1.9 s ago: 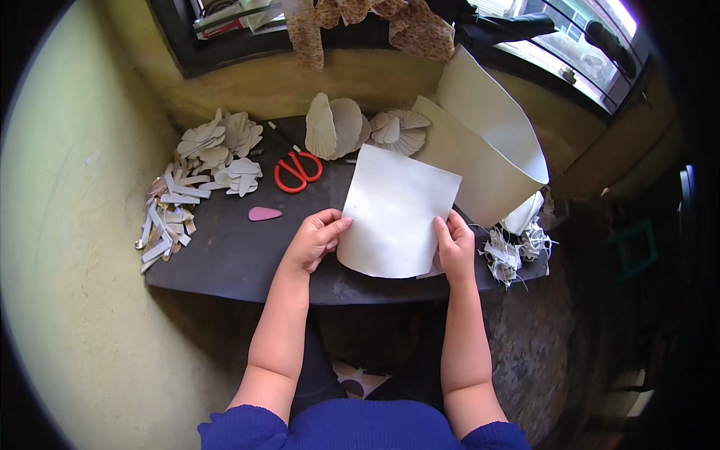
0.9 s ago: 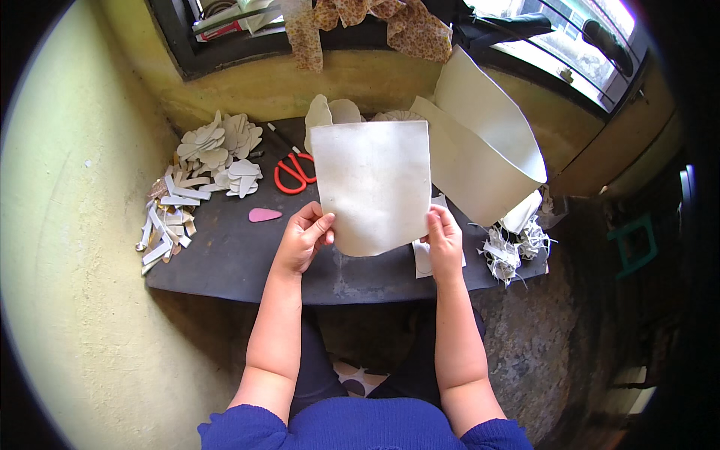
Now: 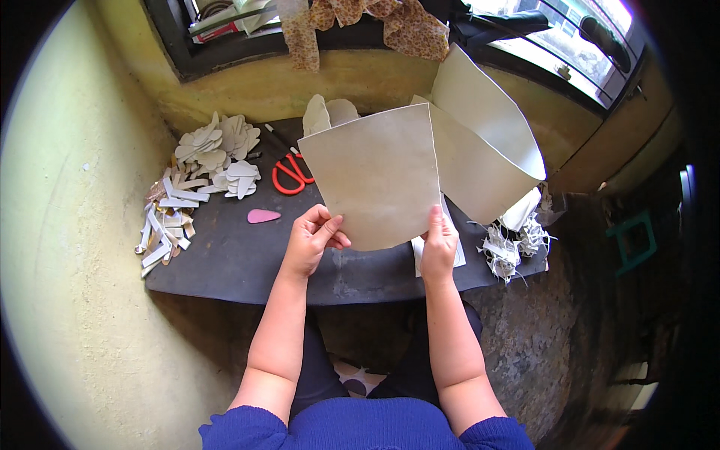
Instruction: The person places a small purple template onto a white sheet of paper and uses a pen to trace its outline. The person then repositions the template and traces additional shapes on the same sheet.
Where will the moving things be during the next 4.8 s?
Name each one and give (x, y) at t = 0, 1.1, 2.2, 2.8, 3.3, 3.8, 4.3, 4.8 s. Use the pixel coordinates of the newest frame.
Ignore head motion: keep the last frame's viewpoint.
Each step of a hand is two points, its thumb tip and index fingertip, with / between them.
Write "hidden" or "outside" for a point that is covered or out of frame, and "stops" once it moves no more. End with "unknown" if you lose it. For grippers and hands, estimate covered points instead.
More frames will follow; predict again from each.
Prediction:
white sheet of paper: (375, 178) (367, 178) (382, 205) (388, 222) (387, 229) (368, 260) (358, 284) (359, 298)
left hand: (339, 215)/(334, 223) (332, 215)/(329, 221) (336, 223)/(332, 230) (339, 232)/(335, 236) (339, 241)/(335, 244) (354, 242)/(354, 228) (356, 266)/(354, 258) (358, 279)/(359, 273)
right hand: (432, 207)/(420, 201) (414, 212)/(412, 201) (428, 203)/(415, 202) (433, 206)/(434, 195) (418, 210)/(434, 193) (395, 219)/(408, 200) (386, 254)/(392, 251) (394, 231)/(395, 235)

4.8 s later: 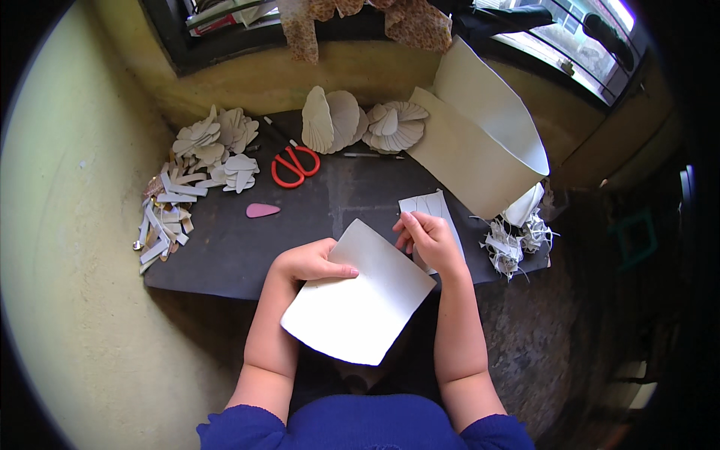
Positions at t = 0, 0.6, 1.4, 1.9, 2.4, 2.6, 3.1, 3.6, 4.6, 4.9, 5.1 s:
white sheet of paper: (358, 294) (357, 298) (353, 290) (336, 255) (340, 254) (334, 269) (324, 289) (337, 241) (347, 247) stops
left hand: (357, 275)/(358, 268) (361, 279)/(362, 276) (356, 264)/(358, 268) (257, 201)/(269, 218) (282, 225)/(278, 217) (281, 230)/(275, 232) (308, 247)/(310, 244) (286, 220)/(284, 223) (262, 216)/(266, 224) (268, 217)/(270, 199) (268, 218)/(265, 199)
right hand: (394, 225)/(395, 229) (370, 243)/(374, 241) (369, 233)/(364, 228) (377, 211)/(372, 211) (381, 212)/(379, 204) (371, 225)/(363, 214) (350, 247)/(342, 233) (384, 228)/(378, 220) (396, 217)/(396, 206) (366, 232)/(360, 206) (323, 261)/(316, 234)

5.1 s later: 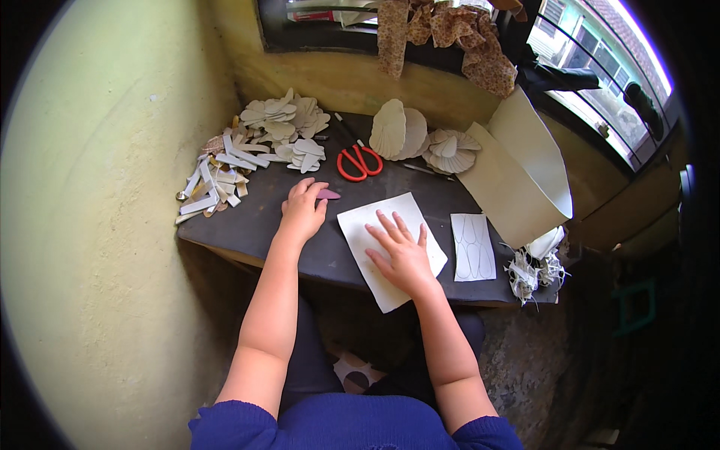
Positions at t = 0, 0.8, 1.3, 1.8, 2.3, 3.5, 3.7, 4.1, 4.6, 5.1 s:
small purple teardrop template: (326, 193) (334, 197) (352, 223) (354, 226) (351, 230) stops
left hand: (323, 203)/(324, 185) (335, 205)/(334, 191) (353, 230)/(349, 221) (355, 231)/(351, 221) (354, 228)/(350, 229) stops
right hand: (369, 253)/(368, 227) (355, 257)/(361, 229) (362, 251)/(371, 223) (395, 228)/(407, 203) (364, 260)/(364, 233) (388, 218)/(398, 197) (378, 228)/(382, 209) (398, 209)/(415, 194) (386, 227)/(405, 208) (409, 208)/(424, 190)

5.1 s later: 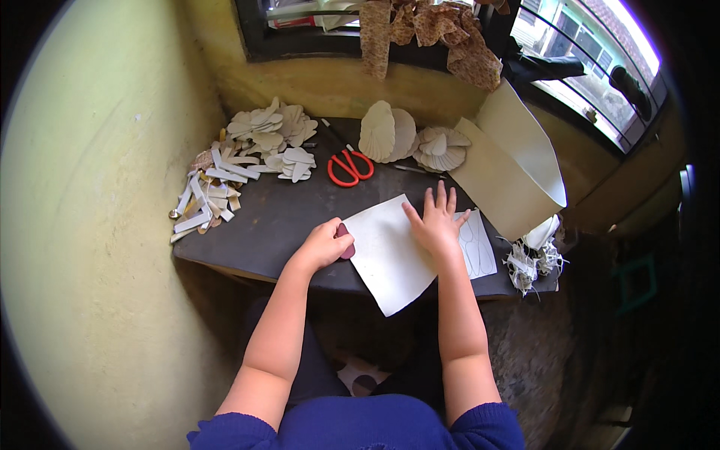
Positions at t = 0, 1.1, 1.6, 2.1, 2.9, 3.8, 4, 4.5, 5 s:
small purple teardrop template: (345, 241) (350, 238) (349, 236) (348, 240) (360, 240) (348, 241) stops
clear ballpoint pen: (421, 171) (415, 178) (401, 172) (354, 223) (368, 231) (351, 225) stops
left hand: (349, 239)/(345, 238) (354, 240)/(350, 238) (355, 235)/(349, 229) (346, 236)/(348, 230) (330, 227)/(329, 218) (332, 238)/(333, 225) stops
right hand: (401, 210)/(414, 190) (415, 185)/(416, 175) (405, 181)/(408, 173) (360, 234)/(352, 212) (374, 239)/(371, 235) (354, 240)/(350, 223) (353, 243)/(350, 225) stops

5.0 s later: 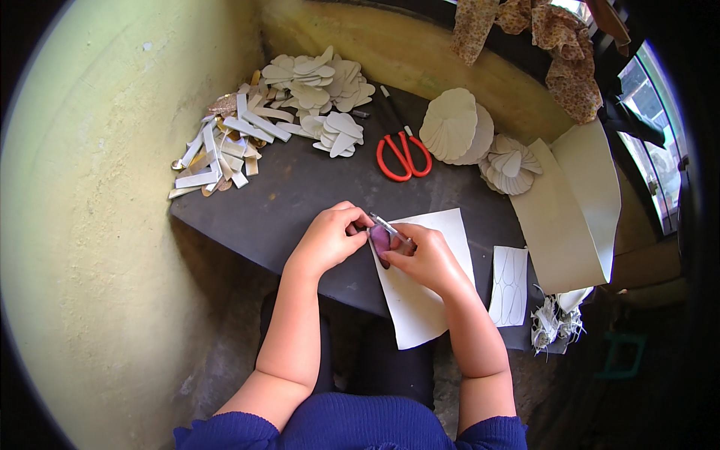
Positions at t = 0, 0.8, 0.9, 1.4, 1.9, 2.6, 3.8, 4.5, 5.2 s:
clear ballpoint pen: (394, 231) (391, 231) (391, 231) (394, 229) (453, 206) (420, 207) (412, 212) (411, 219) (409, 217)
left hand: (366, 235)/(368, 226) (365, 237)/(368, 226) (366, 239)/(368, 227) (375, 249)/(375, 233) (376, 251)/(376, 234) stops
right hand: (386, 256)/(388, 231) (384, 261)/(388, 231) (384, 261)/(389, 231) (392, 251)/(390, 230) (449, 192)/(421, 202) (385, 215)/(397, 218) (386, 221)/(397, 221) (389, 229)/(399, 228) (388, 232)/(398, 233)

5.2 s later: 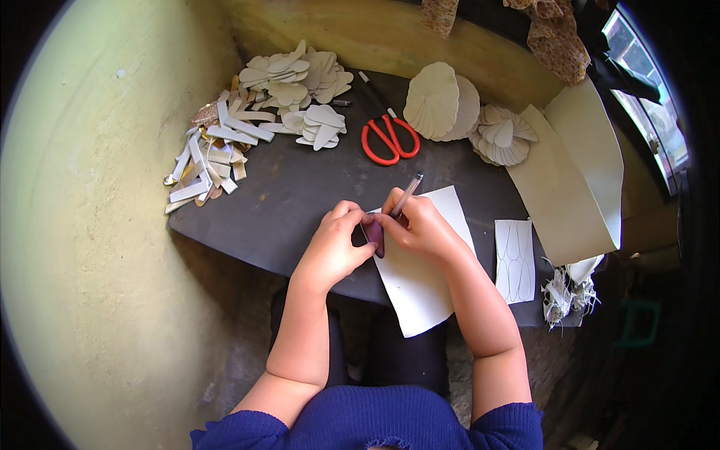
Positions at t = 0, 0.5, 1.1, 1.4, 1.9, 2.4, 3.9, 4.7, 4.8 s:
clear ballpoint pen: (402, 201) (401, 202) (402, 200) (397, 210) (398, 210) (395, 215) (400, 217) (402, 229) (402, 230)
right hand: (382, 219)/(392, 219) (381, 222)/(391, 222) (380, 224)/(388, 223) (377, 234)/(385, 234) (379, 233)/(387, 231) (377, 240)/(383, 236) (378, 234)/(387, 230) (384, 256)/(392, 247) (383, 256)/(391, 248)

